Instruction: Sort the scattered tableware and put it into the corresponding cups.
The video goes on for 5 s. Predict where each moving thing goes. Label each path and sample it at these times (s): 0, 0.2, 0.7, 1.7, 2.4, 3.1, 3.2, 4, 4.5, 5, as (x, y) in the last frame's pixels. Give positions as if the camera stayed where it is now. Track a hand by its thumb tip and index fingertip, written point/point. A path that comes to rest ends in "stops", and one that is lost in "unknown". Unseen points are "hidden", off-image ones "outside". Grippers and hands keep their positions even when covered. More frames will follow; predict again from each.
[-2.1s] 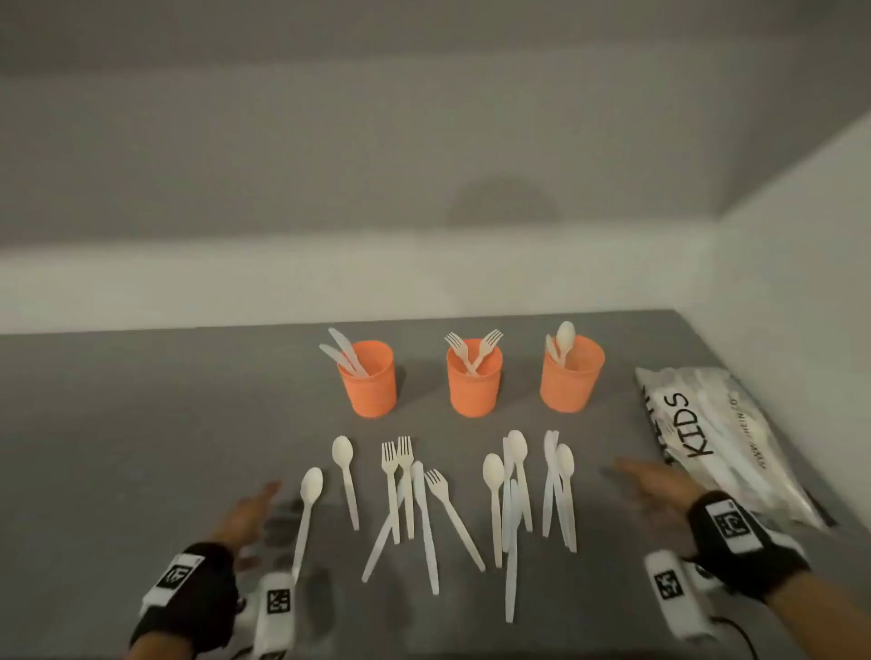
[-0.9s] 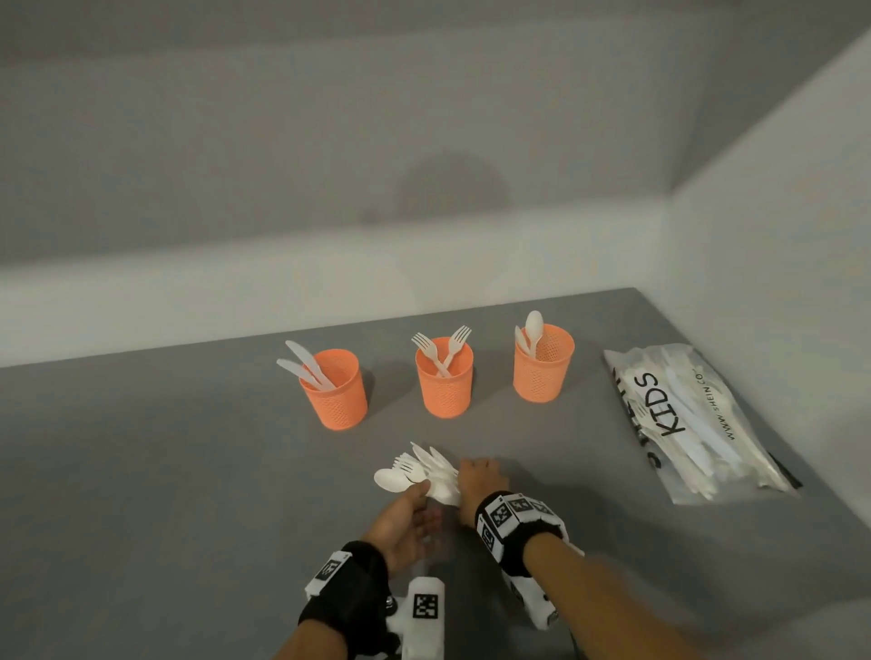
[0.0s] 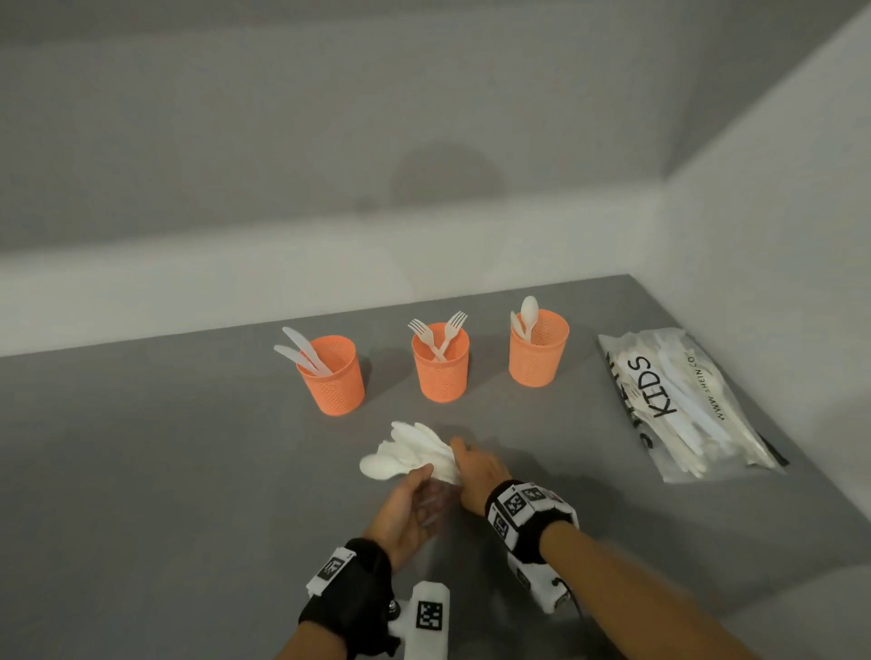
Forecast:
bunch of white plastic cutlery: (415, 456) (433, 379) (489, 333) (508, 340) (520, 342) (507, 353) (511, 352) (503, 361) (498, 360) (513, 356)
bunch of white plastic knives: hidden hidden hidden hidden hidden (484, 301) (487, 312) (477, 328) (422, 340) (316, 295)
left hand: (434, 471)/(448, 485) (422, 446)/(435, 449) (461, 412)/(499, 429) (484, 357)/(513, 358) (473, 382)/(487, 394) (471, 305)/(470, 317) (462, 311)/(462, 323) (469, 319)/(470, 329) (408, 325)/(428, 345) (323, 286)/(331, 313)
right hand: (457, 481)/(453, 452) (457, 420)/(454, 388) (473, 351)/(475, 327) (470, 352)/(481, 326) (488, 349)/(484, 345) (478, 374)/(476, 348) (481, 364)/(481, 353) (476, 363)/(465, 367) (472, 368)/(463, 366) (488, 372)/(484, 367)

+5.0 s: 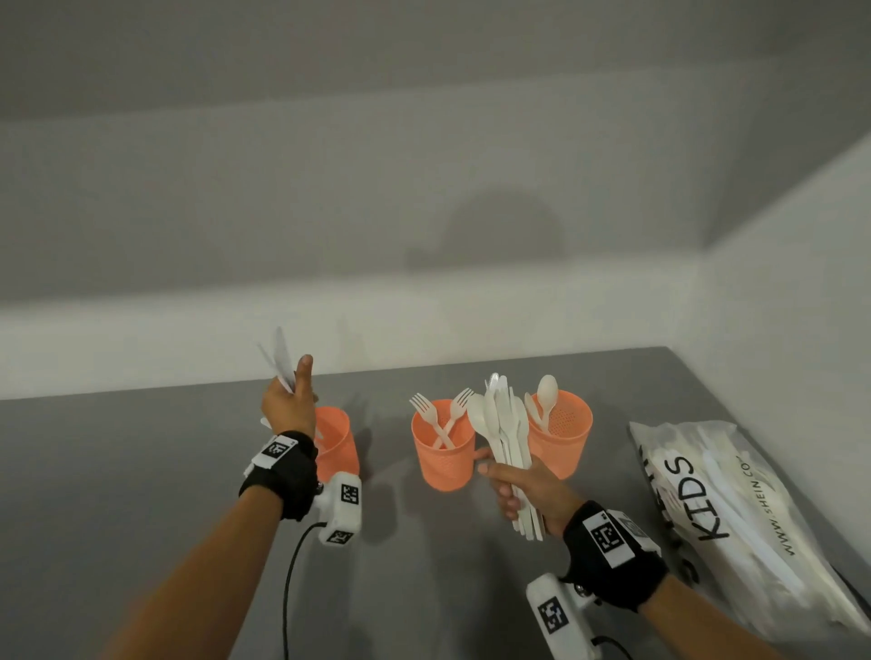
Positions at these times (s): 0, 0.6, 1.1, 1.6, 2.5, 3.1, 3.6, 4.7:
bunch of white plastic cutlery: (509, 449) (473, 458) (478, 449) (492, 455) (468, 457) stops
bunch of white plastic knives: (284, 374) (332, 420) stops
white plastic knife: hidden hidden hidden (459, 424) (288, 385) (295, 421) hidden hidden
white plastic knife: hidden hidden hidden hidden hidden (454, 414) (420, 388) (290, 431)
left hand: (305, 357)/(313, 384) (447, 426)/(428, 408) (507, 437)/(488, 423) (456, 400)/(458, 402) (252, 338)/(253, 325) (398, 382)/(402, 384) (379, 336)/(384, 348) (439, 411)/(430, 404)
right hand: (479, 466)/(474, 460) (441, 480)/(441, 480) (453, 474)/(443, 464) (468, 479)/(467, 473) (446, 461)/(435, 465) (442, 471)/(440, 459) (447, 474)/(441, 450) (434, 452)/(443, 453)

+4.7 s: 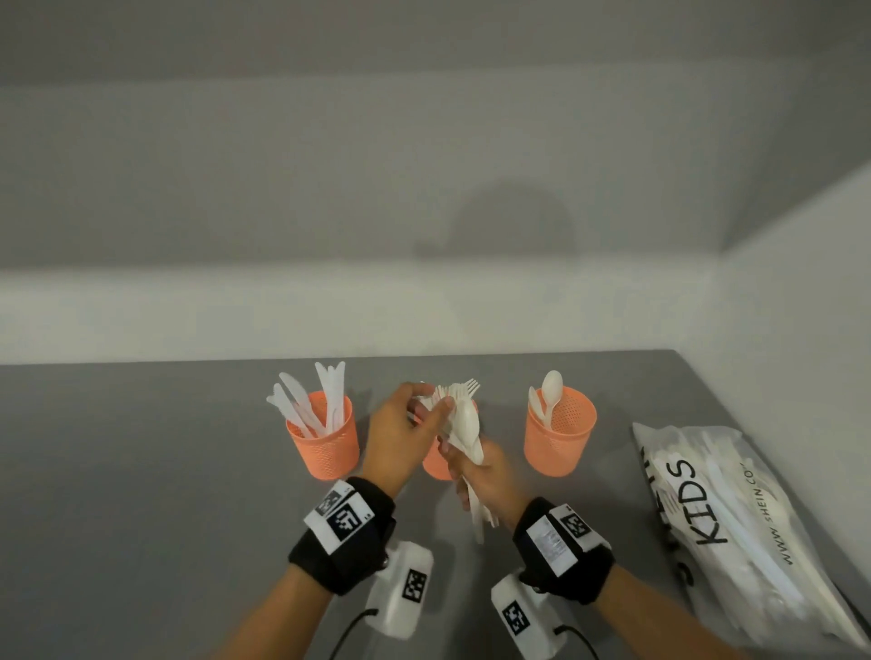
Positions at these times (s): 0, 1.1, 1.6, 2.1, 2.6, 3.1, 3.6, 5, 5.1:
bunch of white plastic cutlery: (465, 442) (472, 466) (498, 438) (502, 439) (501, 444) (508, 438) (511, 430) (599, 359) (601, 360)
bunch of white plastic forks: hidden hidden (446, 436) (437, 434) (447, 415) (449, 407) (461, 411) (395, 348) (400, 344)
left hand: (443, 396)/(434, 389) (495, 442)/(487, 430) (474, 395)/(472, 409) (464, 408)/(470, 429) (472, 412)/(485, 413) (447, 406)/(459, 406) (506, 409)/(493, 413) (407, 327)/(420, 364) (409, 321)/(424, 360)
right hand: (436, 437)/(444, 439) (438, 489)/(451, 503) (478, 431)/(471, 451) (488, 421)/(465, 437) (482, 423)/(455, 437) (484, 423)/(460, 434) (488, 426)/(474, 427) (573, 355)/(578, 378) (575, 350)/(577, 375)

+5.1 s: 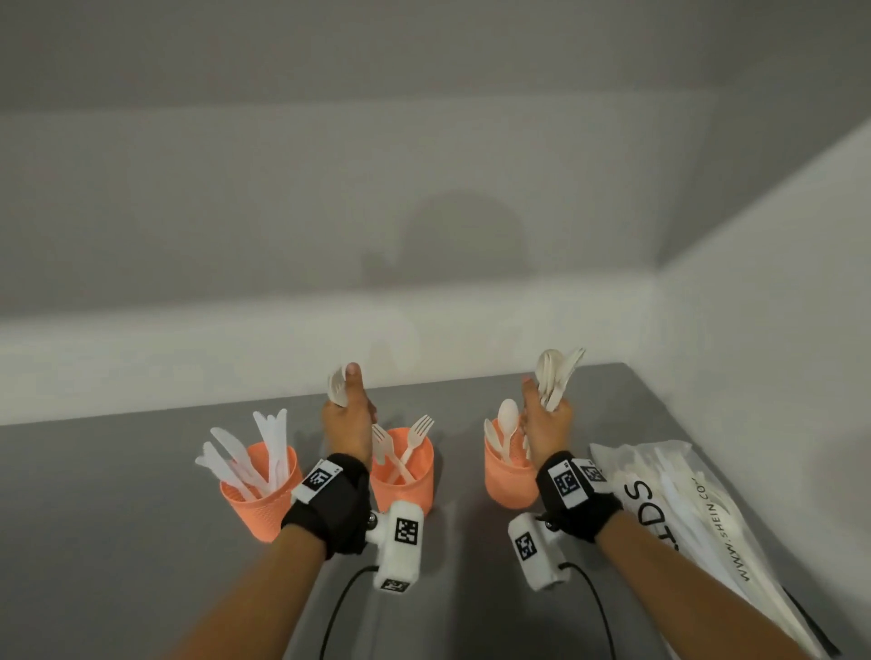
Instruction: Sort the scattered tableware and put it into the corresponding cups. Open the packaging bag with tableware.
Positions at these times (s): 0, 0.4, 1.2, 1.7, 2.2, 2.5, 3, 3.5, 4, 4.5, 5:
bunch of white plastic cutlery: (553, 386) (536, 402) (511, 432) stops
bunch of white plastic forks: (340, 391) (389, 429) (389, 443) stops
left hand: (351, 364)/(369, 405) (400, 408)/(406, 429) (416, 422)/(385, 379) unknown
right hand: (527, 379)/(529, 406) (511, 396)/(511, 425) (510, 390)/(510, 364) unknown

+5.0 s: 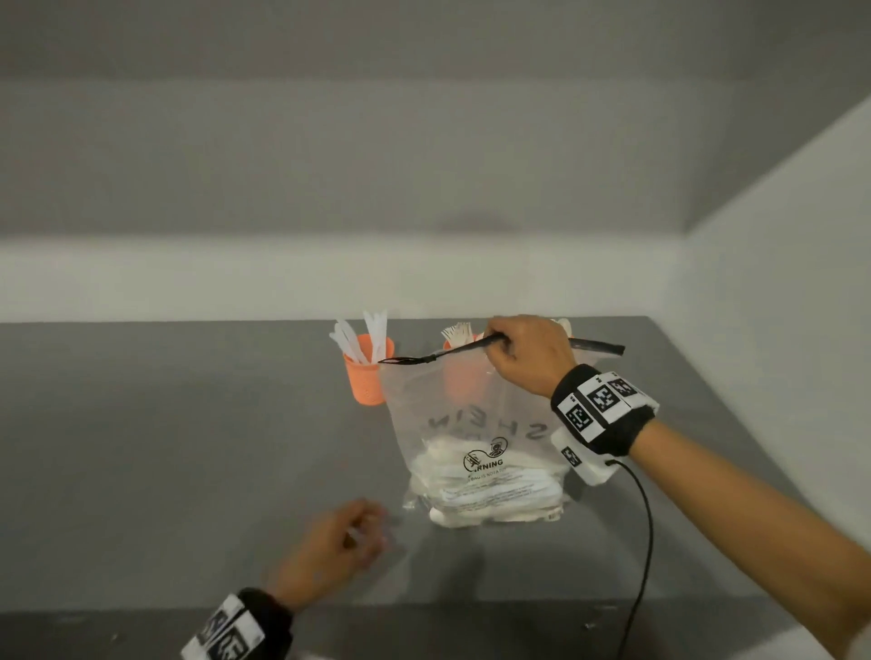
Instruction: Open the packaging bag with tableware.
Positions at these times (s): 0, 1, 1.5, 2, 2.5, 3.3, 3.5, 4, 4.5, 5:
clear printed zip bag of cutlery: hidden (479, 431) (479, 429) (482, 433) (484, 455) (473, 479) (477, 477) (485, 486) (493, 490) (484, 500)

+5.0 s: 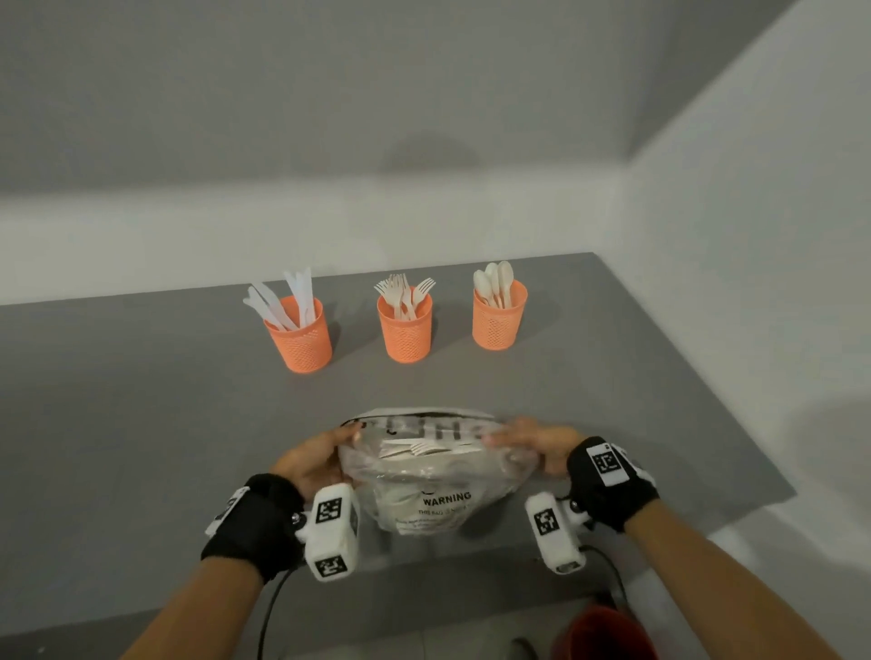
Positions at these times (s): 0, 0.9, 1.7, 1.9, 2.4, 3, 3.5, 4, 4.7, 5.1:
clear printed zip bag of cutlery: (435, 469) (435, 472) (422, 441) (423, 446) (423, 427) (425, 445) (439, 458) (448, 437) stops
left hand: (362, 431)/(367, 442) (385, 417)/(376, 444) (378, 421)/(393, 412) (382, 451)/(393, 438) (373, 425)/(379, 423) (371, 478)/(378, 473) (369, 466)/(382, 434) (402, 433)/(397, 407) (380, 444)/(403, 410) (377, 440)/(396, 407)
right hand: (473, 439)/(471, 443) (474, 403)/(478, 430) (459, 428)/(445, 409) (464, 451)/(440, 415) (475, 420)/(452, 408) (485, 417)/(473, 426) (504, 442)/(472, 407) (515, 458)/(499, 434) (464, 439)/(457, 415) (455, 444)/(450, 417)

